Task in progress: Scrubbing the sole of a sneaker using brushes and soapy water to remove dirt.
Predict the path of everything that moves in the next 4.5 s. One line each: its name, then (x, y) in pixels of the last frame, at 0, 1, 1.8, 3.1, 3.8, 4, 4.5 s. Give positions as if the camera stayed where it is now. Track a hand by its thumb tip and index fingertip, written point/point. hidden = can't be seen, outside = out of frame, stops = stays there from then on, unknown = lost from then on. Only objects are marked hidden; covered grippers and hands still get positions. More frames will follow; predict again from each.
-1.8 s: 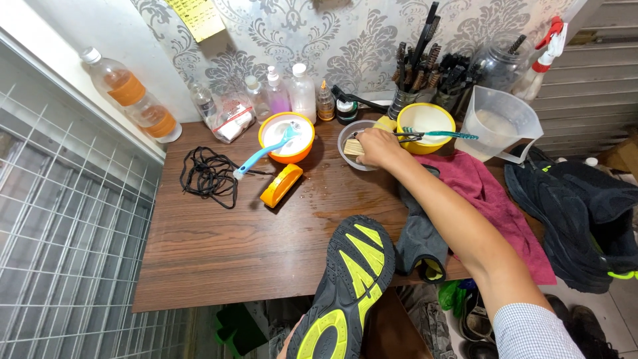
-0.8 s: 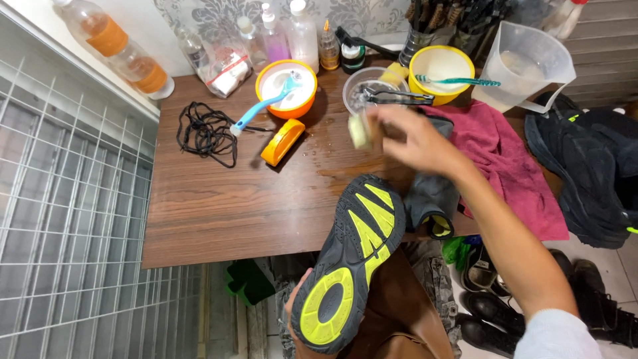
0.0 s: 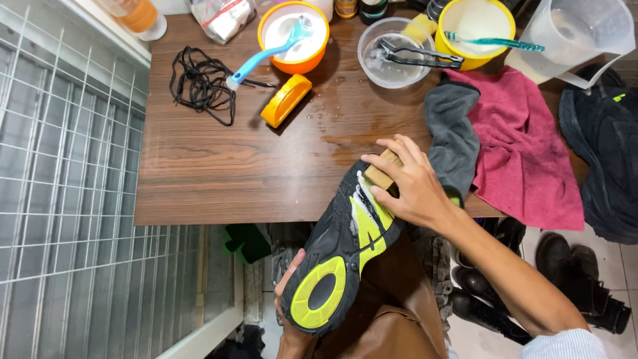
black sneaker with neon yellow sole: (341, 247) (348, 254) (345, 248) (339, 257) (333, 260) (333, 251) (327, 259)
wooden scrub brush: (384, 170) (370, 195) (363, 201) (368, 164) (363, 196) (384, 163) (381, 223)
left hand: (312, 277)/(301, 257) (331, 295)/(307, 273) (322, 290)/(302, 274) (308, 299)/(292, 283) (307, 291)/(291, 272) (302, 286)/(291, 267) (292, 283)/(291, 265)
right hand: (363, 205)/(355, 184) (363, 220)/(347, 198) (366, 203)/(356, 193) (355, 177)/(352, 161) (350, 224)/(338, 200) (367, 188)/(361, 169) (380, 226)/(373, 225)

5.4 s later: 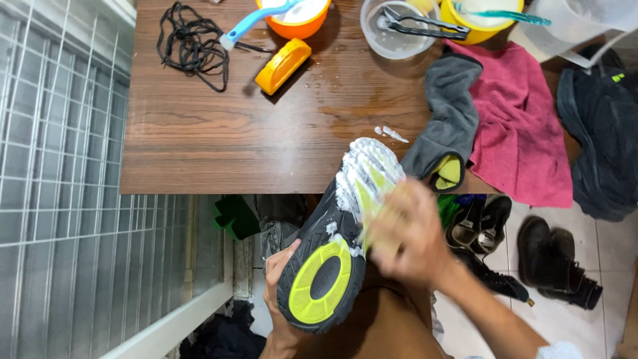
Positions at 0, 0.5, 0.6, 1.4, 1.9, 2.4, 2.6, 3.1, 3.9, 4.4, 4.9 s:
black sneaker with neon yellow sole: (341, 235) (347, 240) (348, 237) (346, 231) (346, 217) (350, 209) stops
wooden scrub brush: (389, 221) (392, 223) (388, 240) (379, 222) (359, 242) (351, 267) (347, 279) (371, 208) (364, 255) (356, 309) (371, 212)
left hand: (327, 279)/(292, 254) (331, 280)/(299, 259) (334, 282)/(301, 259) (336, 277)/(298, 258) (339, 278)/(304, 247) (350, 285)/(319, 248) (347, 293)/(321, 245) (350, 280)/(324, 244) (351, 279)/(326, 247) (359, 289)/(327, 245) (357, 274)/(332, 243)
right hand: (387, 228)/(373, 212) (382, 242)/(372, 210) (387, 239)/(377, 225) (368, 243)/(360, 217) (353, 289)/(336, 249) (338, 298)/(329, 261) (338, 307)/(324, 275) (349, 248)/(340, 226) (347, 275)/(346, 245) (357, 345)/(335, 302) (347, 256)/(340, 230)

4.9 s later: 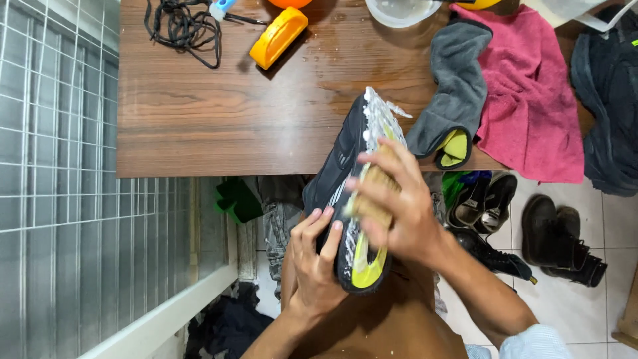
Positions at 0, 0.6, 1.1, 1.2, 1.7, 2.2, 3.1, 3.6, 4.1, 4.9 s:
black sneaker with neon yellow sole: (357, 189) (354, 194) (343, 198) (342, 195) (346, 193) (359, 190) (367, 185) (371, 180) stops
wooden scrub brush: (375, 191) (380, 183) (386, 137) (363, 181) (369, 180) (389, 185) (382, 211) (364, 287) (375, 230) (408, 226)
left hand: (361, 256)/(335, 225) (345, 263)/(316, 228) (335, 259)/(302, 225) (333, 252)/(301, 220) (339, 253)/(303, 216) (355, 252)/(319, 216) (370, 253)/(337, 214) (362, 264)/(338, 209) (376, 246)/(335, 205) (379, 253)/(332, 204)
right hand: (350, 237)/(342, 210) (363, 227)/(355, 202) (362, 179)/(354, 149) (348, 223)/(333, 197) (354, 219)/(339, 192) (367, 208)/(362, 182) (372, 283)/(349, 245) (370, 284)/(343, 266) (365, 259)/(350, 237) (392, 313)/(376, 255)

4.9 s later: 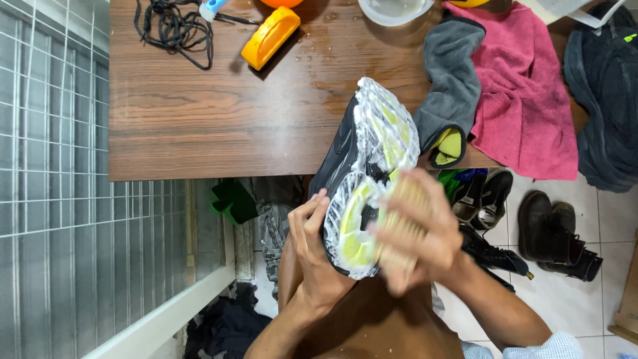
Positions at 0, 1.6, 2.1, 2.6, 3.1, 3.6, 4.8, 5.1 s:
black sneaker with neon yellow sole: (365, 179) (359, 186) (356, 186) (355, 189) (360, 186) (364, 181) (369, 188) (365, 186)
wooden scrub brush: (403, 223) (382, 225) (377, 202) (357, 269) (357, 237) (381, 185) (370, 230) (385, 191)
left hand: (374, 251)/(325, 203) (343, 258)/(309, 208) (357, 263)/(313, 214) (350, 262)/(312, 216) (353, 261)/(323, 221) (360, 275)/(322, 218) (372, 281)/(331, 225) (366, 268)/(330, 224)
right hand: (388, 312)/(371, 253) (366, 255)/(356, 230) (365, 268)/(343, 223) (347, 302)/(330, 268) (352, 251)/(338, 243) (348, 241)/(341, 212) (362, 285)/(352, 219) (353, 249)/(344, 228)

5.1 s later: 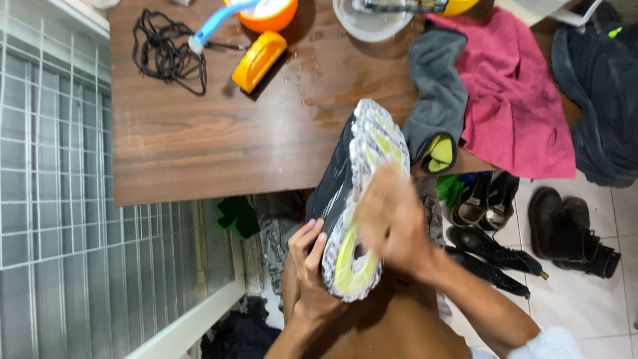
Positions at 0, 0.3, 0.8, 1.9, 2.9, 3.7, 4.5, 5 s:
wooden scrub brush: (375, 204) (378, 203) (354, 258) (349, 260) (343, 295) (362, 234) (369, 254) (358, 295)
left hand: (363, 281)/(324, 239) (368, 285)/(326, 241) (354, 289)/(321, 239) (338, 284)/(323, 238) (327, 283)/(319, 238) (355, 270)/(318, 231) (345, 268)/(310, 228) (344, 267)/(303, 230)
right hand: (347, 263)/(336, 243) (352, 246)/(341, 236) (348, 271)/(343, 258) (334, 288)/(325, 260) (322, 342)/(308, 322) (345, 254)/(341, 228) (366, 307)/(340, 272) (376, 345)/(342, 289)

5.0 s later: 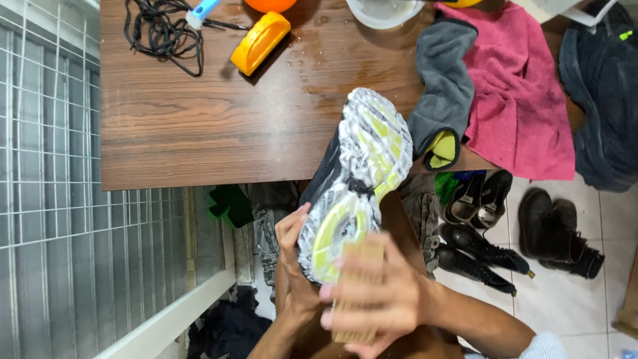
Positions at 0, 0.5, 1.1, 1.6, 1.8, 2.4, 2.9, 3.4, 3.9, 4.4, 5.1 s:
black sneaker with neon yellow sole: (355, 187) (355, 195) (362, 200) (359, 202) (366, 196) (357, 201) (330, 208) (326, 208) (330, 206) (332, 221) (325, 221)
wooden scrub brush: (359, 291) (386, 213) (393, 210) (417, 189) (417, 173) (393, 173) (372, 163) (358, 174) (352, 192) (378, 128) (358, 111)
left hand: (345, 262)/(304, 223) (349, 273)/(304, 222) (363, 280)/(313, 234) (359, 268)/(308, 230) (366, 285)/(320, 232) (360, 281)/(318, 232) (314, 283)/(283, 233) (316, 277)/(285, 229) (311, 274)/(282, 232) (312, 278)/(280, 255) (306, 269)/(274, 244)
right hand: (376, 343)/(342, 285) (368, 242)/(361, 214) (382, 213)/(377, 193) (397, 199)/(397, 179) (399, 187)/(395, 178) (375, 203)/(370, 169) (354, 202)/(350, 164) (343, 213)/(337, 180) (343, 213)/(337, 182) (350, 166)/(350, 139) (343, 130)/(342, 92)

